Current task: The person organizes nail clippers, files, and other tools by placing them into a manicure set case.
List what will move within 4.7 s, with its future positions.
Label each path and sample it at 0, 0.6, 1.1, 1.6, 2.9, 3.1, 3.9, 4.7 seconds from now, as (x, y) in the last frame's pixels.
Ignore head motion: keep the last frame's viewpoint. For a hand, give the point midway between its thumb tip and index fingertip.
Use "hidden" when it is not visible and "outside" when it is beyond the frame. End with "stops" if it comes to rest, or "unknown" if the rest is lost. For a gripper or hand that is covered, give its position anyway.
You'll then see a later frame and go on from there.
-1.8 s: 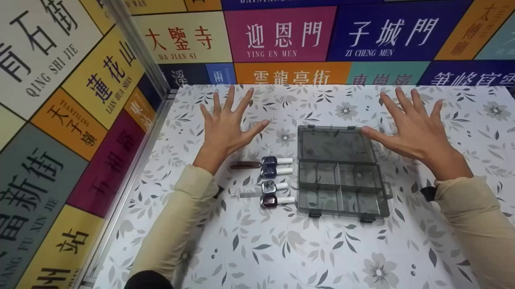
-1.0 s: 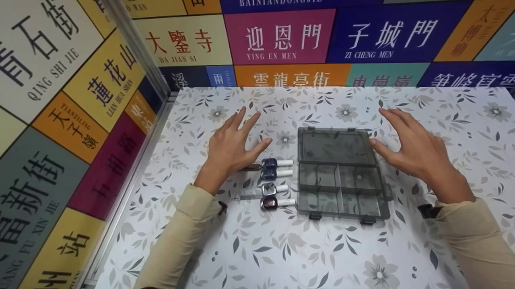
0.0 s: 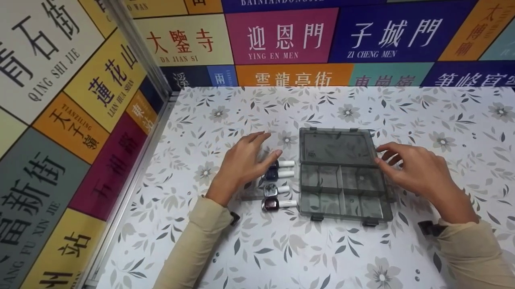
dark blue nail polish bottle with white cap: (279, 164) (279, 164) (281, 163) (279, 163) (280, 159) (281, 157) (295, 155) (318, 161)
left hand: (280, 139) (283, 149) (284, 155) (286, 160) (286, 156) (287, 155) (300, 152) (324, 157)
right hand: (380, 153) (379, 161) (377, 165) stops

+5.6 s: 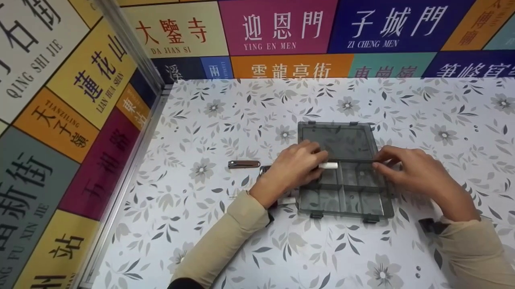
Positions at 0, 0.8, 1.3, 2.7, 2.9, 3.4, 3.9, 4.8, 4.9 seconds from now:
dark blue nail polish bottle with white cap: (266, 170) (266, 170) hidden (274, 172) (274, 172) (275, 173) (275, 174) (279, 165) (279, 165)
left hand: (327, 160) (325, 161) (314, 156) (279, 166) (279, 165) (280, 168) (280, 172) (284, 163) (284, 163)

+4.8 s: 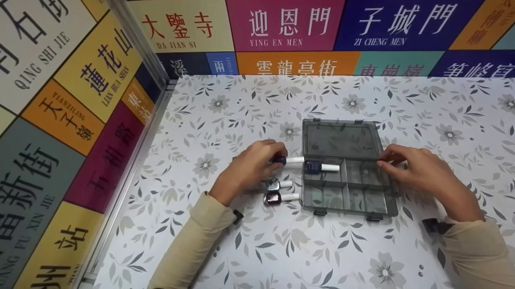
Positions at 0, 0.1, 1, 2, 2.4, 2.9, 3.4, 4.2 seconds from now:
dark blue nail polish bottle with white cap: (286, 160) (286, 160) (302, 161) (325, 167) (325, 170) (323, 175) stops
left hand: (288, 160) (289, 159) (304, 160) (326, 165) (326, 167) (324, 169) (325, 169) (303, 168)

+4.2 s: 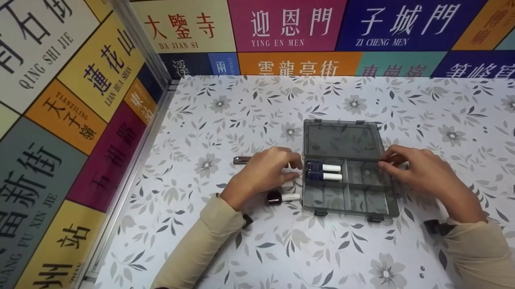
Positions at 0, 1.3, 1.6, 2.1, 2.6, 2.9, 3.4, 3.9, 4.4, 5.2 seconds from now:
silver glitter nail polish bottle: hidden (279, 180) (279, 180) (285, 173) (297, 172) (308, 175) (321, 184) (321, 189) (320, 194) (320, 194)
left hand: (303, 169) (286, 179) (284, 180) (291, 174) (304, 172) (313, 175) (326, 183) (325, 189) (322, 189) (302, 181)

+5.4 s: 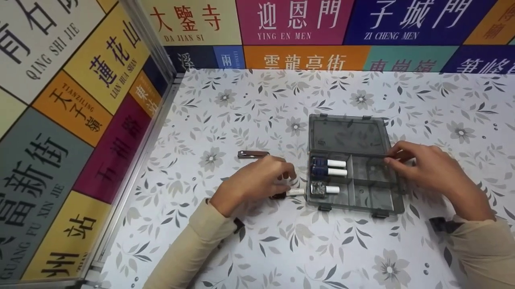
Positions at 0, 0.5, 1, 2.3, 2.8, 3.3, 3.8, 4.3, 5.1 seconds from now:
dark red nail polish bottle: (286, 193) (286, 193) (286, 194) (309, 179) (328, 183) (332, 192) (331, 194) (330, 200) (330, 200)
left hand: (297, 180) (290, 188) (291, 194) (312, 178) (331, 182) (336, 191) (332, 194) (330, 191) (307, 172)

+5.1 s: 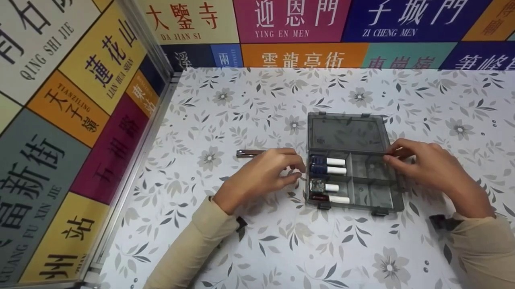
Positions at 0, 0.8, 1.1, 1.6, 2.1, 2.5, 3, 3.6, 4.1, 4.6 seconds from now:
metal nail clipper: (251, 153) (254, 153) (256, 154) (256, 153) (258, 152) (267, 149) (281, 150) (303, 150) (329, 153) (347, 157)
left hand: (307, 171) (280, 154) (269, 152) (264, 150) (265, 150) (275, 147) (289, 148) (311, 149) (334, 152) (353, 156)

